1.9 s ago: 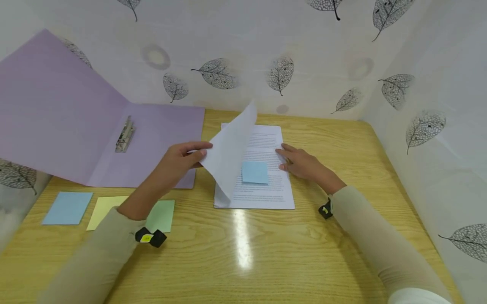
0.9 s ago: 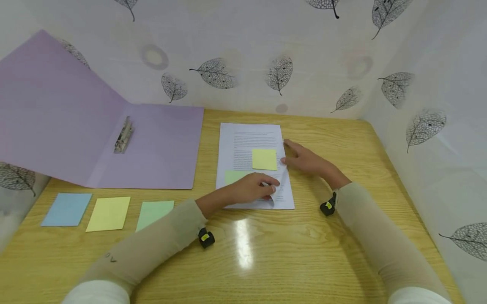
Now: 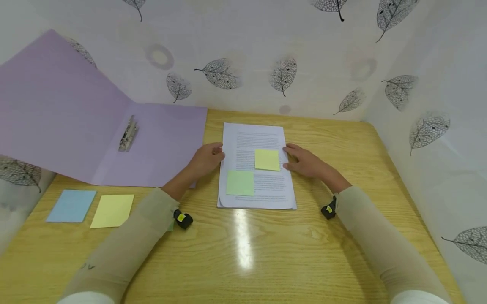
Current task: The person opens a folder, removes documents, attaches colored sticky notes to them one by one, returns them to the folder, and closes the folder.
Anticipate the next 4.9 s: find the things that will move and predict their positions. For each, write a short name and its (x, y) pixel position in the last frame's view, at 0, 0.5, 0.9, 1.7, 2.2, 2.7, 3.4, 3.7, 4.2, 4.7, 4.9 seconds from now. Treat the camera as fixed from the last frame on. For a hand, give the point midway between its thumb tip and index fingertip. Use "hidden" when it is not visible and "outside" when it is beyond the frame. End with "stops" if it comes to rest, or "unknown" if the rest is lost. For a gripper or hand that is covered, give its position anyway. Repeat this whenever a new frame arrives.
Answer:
stack of printed papers with sticky notes: (256, 165) (259, 163) (259, 159) (248, 154) (256, 146) (258, 146) (261, 145) (262, 147) (264, 158) (264, 165) (263, 166)
purple folder with metal clip: (111, 135) (111, 135) (111, 135) (111, 135) (111, 135) (111, 135) (132, 140) (158, 144) (201, 155) (212, 157) (212, 158)
left hand: (222, 148) (227, 143) (227, 147) (208, 143) (96, 149) (46, 163) (96, 162) (129, 166) (180, 180) (194, 186) (198, 191)

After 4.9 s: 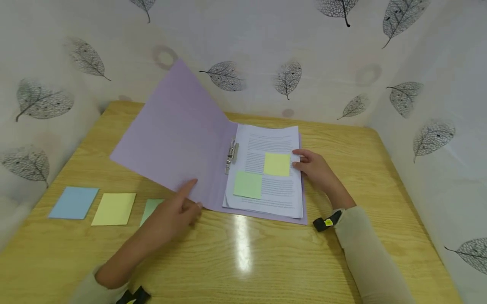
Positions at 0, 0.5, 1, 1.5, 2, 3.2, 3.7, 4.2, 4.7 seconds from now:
left hand: (200, 191) (246, 140) (233, 130) (233, 136) (231, 137) (227, 164) (228, 167) (227, 166) (197, 145)

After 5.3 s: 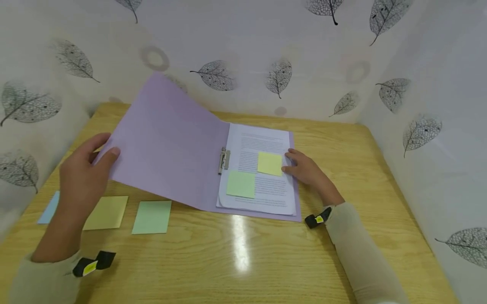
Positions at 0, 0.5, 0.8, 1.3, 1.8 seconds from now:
purple folder with metal clip: (209, 160) (215, 159) (231, 165) (263, 163) (260, 168)
left hand: (111, 140) (148, 129) (214, 146) (287, 190) (283, 196)

